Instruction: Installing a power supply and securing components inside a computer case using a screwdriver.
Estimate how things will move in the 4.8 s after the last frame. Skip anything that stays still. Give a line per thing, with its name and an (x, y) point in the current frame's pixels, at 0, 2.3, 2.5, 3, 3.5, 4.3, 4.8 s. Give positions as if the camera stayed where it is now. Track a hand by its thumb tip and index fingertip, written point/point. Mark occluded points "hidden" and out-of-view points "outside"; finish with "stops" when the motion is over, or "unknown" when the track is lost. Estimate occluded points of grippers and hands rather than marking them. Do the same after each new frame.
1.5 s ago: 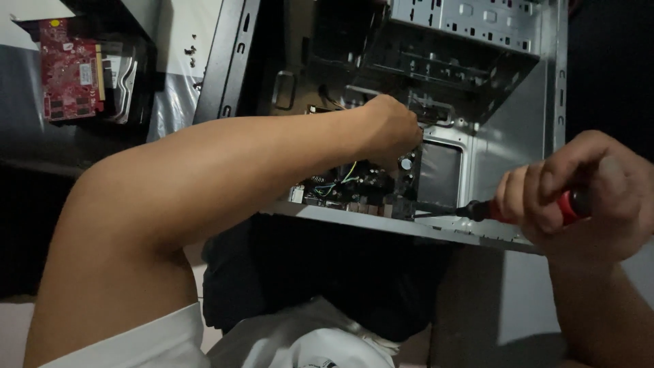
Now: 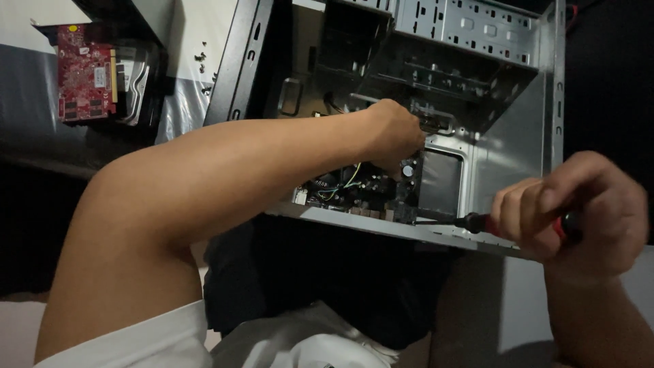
red and black screwdriver: (484, 223) hidden (395, 248) (293, 261) (278, 267) (266, 268) (256, 282)
left hand: (392, 177)/(396, 152) (175, 86)/(174, 82) (185, 115)/(180, 110) (194, 99)/(170, 81) (199, 74)/(178, 66) (195, 62)/(184, 66) (187, 53)/(181, 54)
right hand: (605, 203)/(545, 206) (549, 178)/(550, 133) (394, 230)/(379, 192) (290, 276)/(275, 250) (267, 281)/(249, 253) (249, 281)/(242, 255) (242, 291)/(233, 265)

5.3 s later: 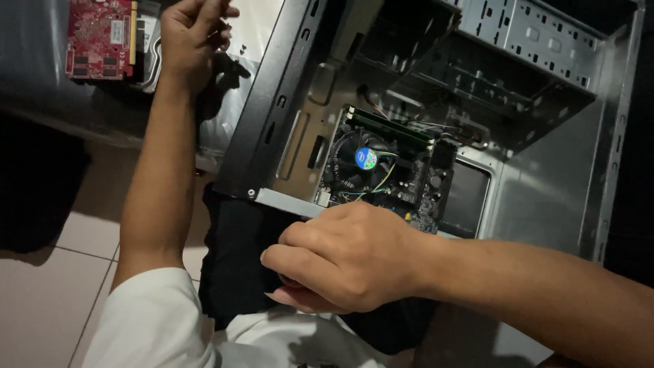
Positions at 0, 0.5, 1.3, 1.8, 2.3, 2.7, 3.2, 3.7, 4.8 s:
red and black screwdriver: (289, 280) (286, 285) hidden hidden hidden (328, 225) (398, 147) (479, 57) (450, 68)
small metal screw: hidden (229, 19) (233, 16) (239, 22) (241, 26) (245, 60) (252, 120) (261, 204) (260, 209)
left hand: (224, 13)/(227, 15) (235, 24)/(223, 6) (239, 25)/(235, 29) (239, 25)/(237, 28) (241, 28)/(237, 25) (229, 22)/(230, 21) (229, 164)/(215, 152) (260, 213)/(255, 208) (253, 216)/(260, 202)
right hand: (275, 279)/(272, 256) (273, 282)/(267, 260) (276, 302)/(309, 285) (285, 306)/(314, 290) (277, 310)/(301, 281) (329, 191)/(331, 176) (509, 34)/(464, 47) outside outside

